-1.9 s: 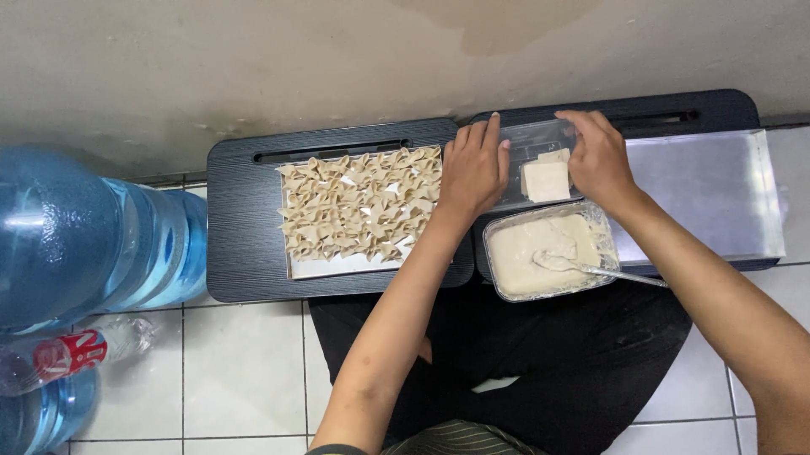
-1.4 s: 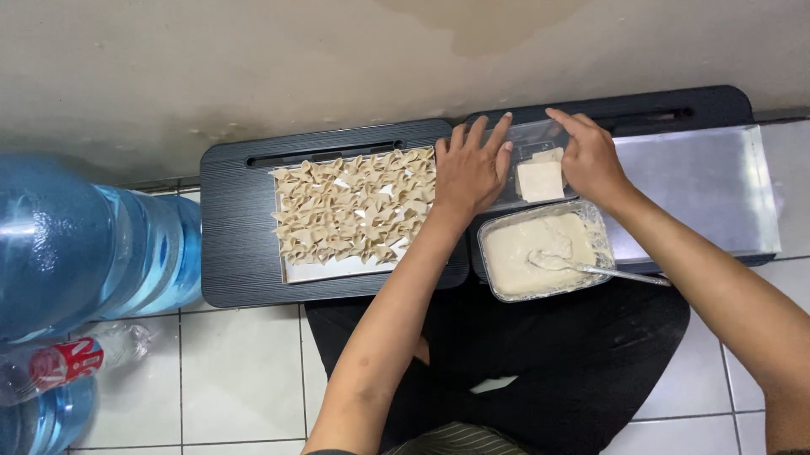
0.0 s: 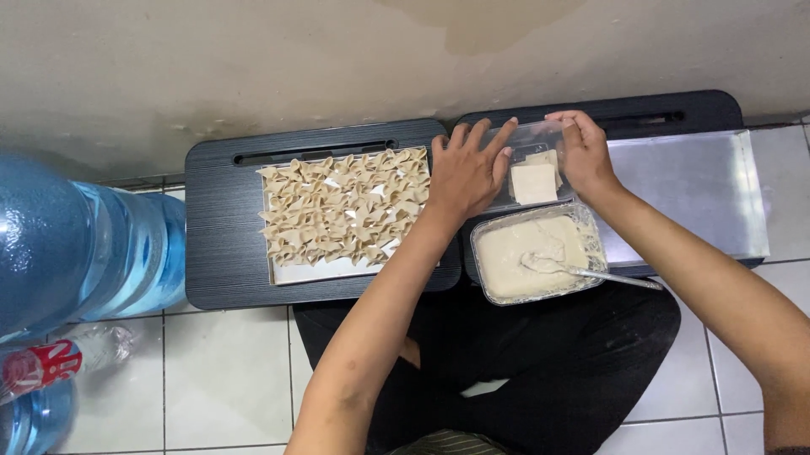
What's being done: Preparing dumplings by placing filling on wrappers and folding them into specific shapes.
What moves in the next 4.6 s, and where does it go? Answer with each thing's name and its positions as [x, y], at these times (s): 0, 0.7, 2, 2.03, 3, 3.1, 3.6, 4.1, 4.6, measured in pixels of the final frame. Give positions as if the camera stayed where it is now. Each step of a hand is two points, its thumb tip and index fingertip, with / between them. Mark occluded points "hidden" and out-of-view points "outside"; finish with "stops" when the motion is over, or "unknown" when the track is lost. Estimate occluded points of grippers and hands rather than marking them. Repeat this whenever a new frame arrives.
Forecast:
square dumpling wrapper: [533, 183] [533, 183] [533, 183] [533, 183] [533, 183] [531, 180] [539, 172] [553, 214] [546, 255]
left hand: [507, 150]/[514, 122] [511, 142]/[517, 115] [510, 142]/[510, 113] [509, 142]/[510, 114] [497, 154]/[489, 116] [494, 168]/[490, 137] [496, 200]/[504, 190] [538, 228]/[534, 199] [514, 238]/[529, 217]
right hand: [567, 120]/[545, 118] [566, 129]/[554, 109] [565, 135]/[555, 108] [565, 136]/[555, 108] [545, 199]/[529, 173] [546, 196]/[531, 174] [553, 169]/[552, 168] [568, 191]/[562, 191] [559, 250]/[555, 245]

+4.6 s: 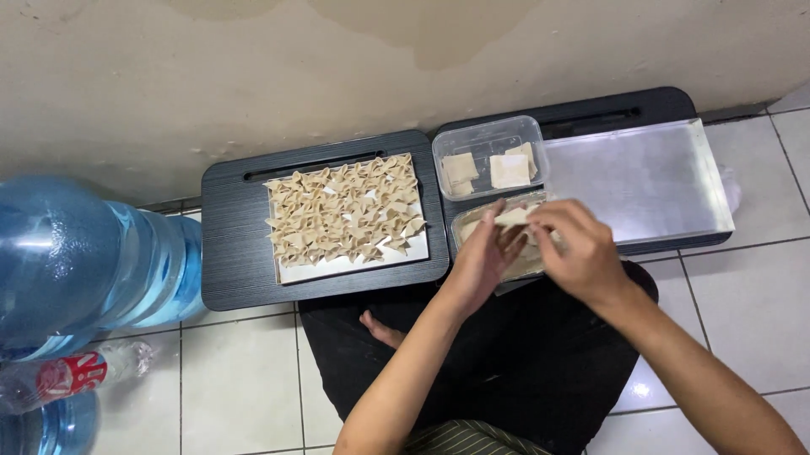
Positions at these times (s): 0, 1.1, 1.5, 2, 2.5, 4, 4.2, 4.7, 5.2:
square dumpling wrapper: [514, 217] [459, 235] [462, 235] [460, 235] [459, 234] [469, 227] [469, 226] [468, 226] [479, 234]
metal fork: hidden [563, 247] [593, 246] [575, 236] [585, 234] [573, 242] [575, 237] [591, 230] [623, 221]
left hand: [488, 208]/[506, 197] [460, 233]/[460, 204] [463, 234]/[465, 207] [463, 235]/[464, 210] [459, 233]/[464, 208] [465, 227]/[472, 225] [466, 226]/[473, 225] [466, 231]/[473, 217] [477, 240]/[475, 234]
right hand: [534, 223]/[530, 218] [574, 247]/[558, 240] [613, 245]/[593, 238] [592, 233]/[575, 234] [622, 222]/[600, 226] [589, 237]/[568, 237] [599, 231]/[578, 231] [624, 224]/[607, 222] [670, 213]/[646, 211]

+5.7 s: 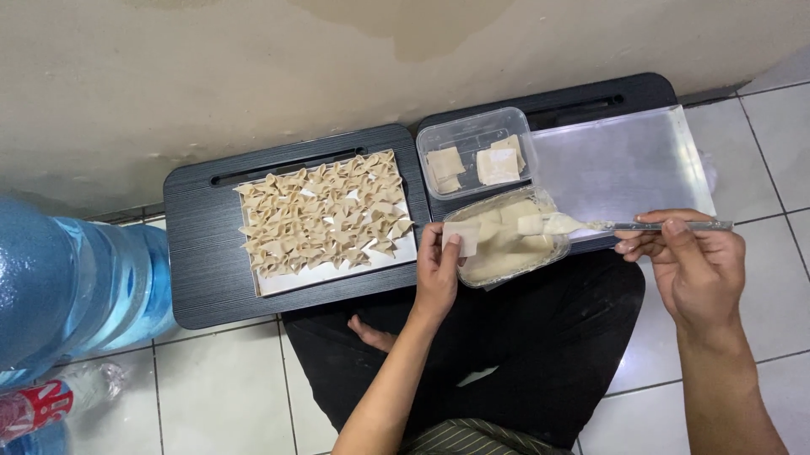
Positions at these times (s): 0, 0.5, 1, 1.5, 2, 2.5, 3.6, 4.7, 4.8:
metal fork: [624, 226] [587, 252] [561, 242] [564, 233] [581, 223] [618, 213] [573, 239] [566, 233] [568, 233]
right hand: [671, 223]/[644, 217] [613, 258]/[595, 250] [577, 247]/[562, 240] [591, 225]/[576, 227] [621, 212]/[604, 214] [663, 204]/[641, 203] [593, 243]/[579, 235] [591, 225]/[574, 226] [594, 225]/[578, 226]

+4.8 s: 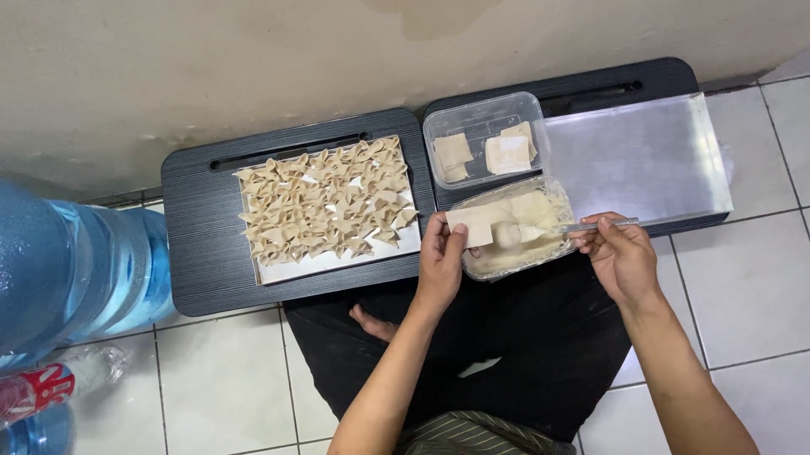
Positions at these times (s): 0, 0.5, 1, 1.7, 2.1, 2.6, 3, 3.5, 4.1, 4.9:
square dumpling wrapper: [470, 227] [469, 226] [468, 227] [473, 223] [489, 231] [490, 235] [485, 238] [481, 242] stops
metal fork: [576, 227] [604, 216] [642, 209] [670, 206] [661, 205] [604, 210] [590, 225] [569, 245] [556, 255] [563, 243]
left hand: [461, 227]/[467, 221] [461, 228]/[466, 223] [460, 228]/[464, 223] [462, 224]/[470, 218] [472, 228]/[481, 232] [470, 234]/[481, 245] [462, 235]/[476, 243] [459, 241]/[471, 246] stops
right hand: [604, 220]/[586, 220] [646, 208]/[631, 208] [688, 200]/[665, 199] [728, 195]/[698, 192] [716, 193]/[685, 191] [655, 198]/[627, 197] [625, 214]/[602, 212] [603, 258]/[572, 248] [593, 287]/[570, 261] [596, 263]/[574, 242]

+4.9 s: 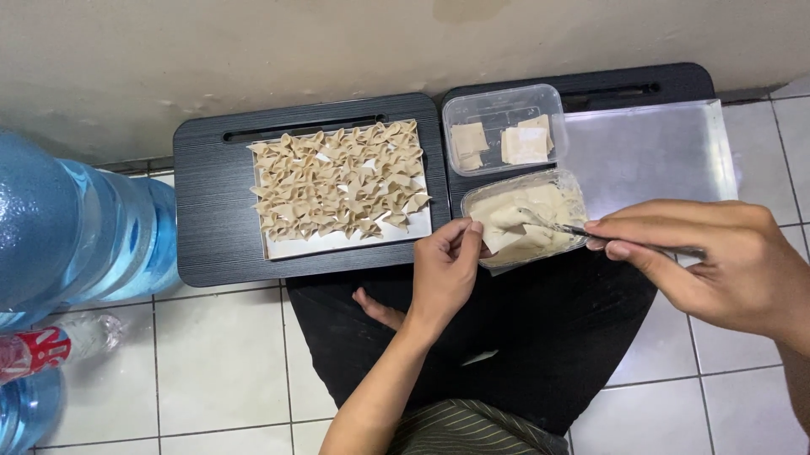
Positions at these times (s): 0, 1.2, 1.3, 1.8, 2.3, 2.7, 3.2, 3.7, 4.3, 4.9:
square dumpling wrapper: [497, 230] [492, 221] [492, 221] [490, 221] stops
metal fork: [590, 234] [596, 224] [596, 225] [585, 234] [594, 237] [597, 230] [600, 231] [582, 241] [593, 248] [613, 228]
left hand: [477, 228]/[488, 234] [474, 228]/[485, 231] [474, 228]/[485, 234] [471, 230]/[482, 237] [474, 228]/[481, 217] [476, 228]/[491, 228] [478, 231]/[492, 224] [474, 231]/[485, 216] [470, 231]/[486, 222] [476, 234]/[491, 224]
right hand: [622, 255]/[602, 233] [627, 234]/[612, 221] [622, 239]/[613, 224] [628, 262]/[593, 240] [632, 263]/[610, 248] [643, 250]/[622, 226] [632, 249]/[617, 237] [648, 273]/[597, 246] [623, 282]/[614, 257] [657, 236]/[639, 227]

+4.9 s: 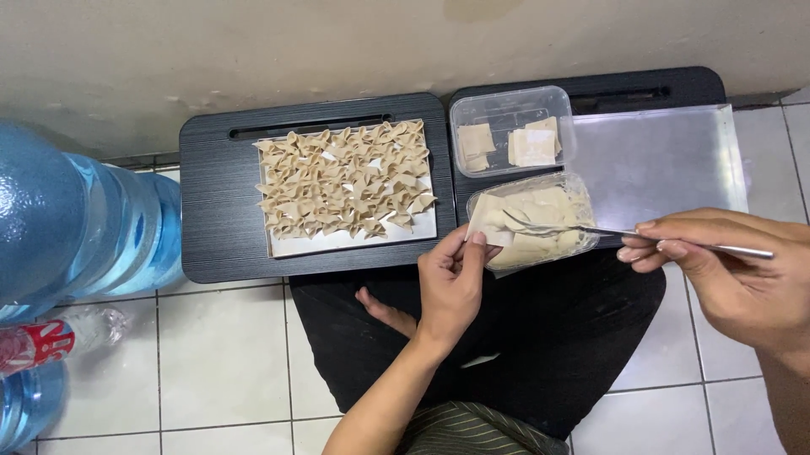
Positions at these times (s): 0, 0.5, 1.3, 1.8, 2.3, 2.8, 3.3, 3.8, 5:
metal fork: [620, 234] [618, 235] [615, 232] [601, 231] [596, 234] [602, 244] [613, 254] [626, 237] [608, 237]
left hand: [481, 236]/[497, 227] [476, 234]/[485, 216] [478, 235]/[490, 220] [477, 235]/[493, 227] [478, 238]/[489, 220] [479, 239]/[490, 216] [475, 239]/[483, 213] stops
right hand: [665, 243]/[647, 233] [655, 251]/[649, 242] [652, 253]/[633, 239] [640, 243]/[620, 224] [627, 250]/[615, 241] [646, 263]/[621, 244] [670, 291]/[629, 271] [663, 253]/[647, 241] [650, 254]/[631, 242]

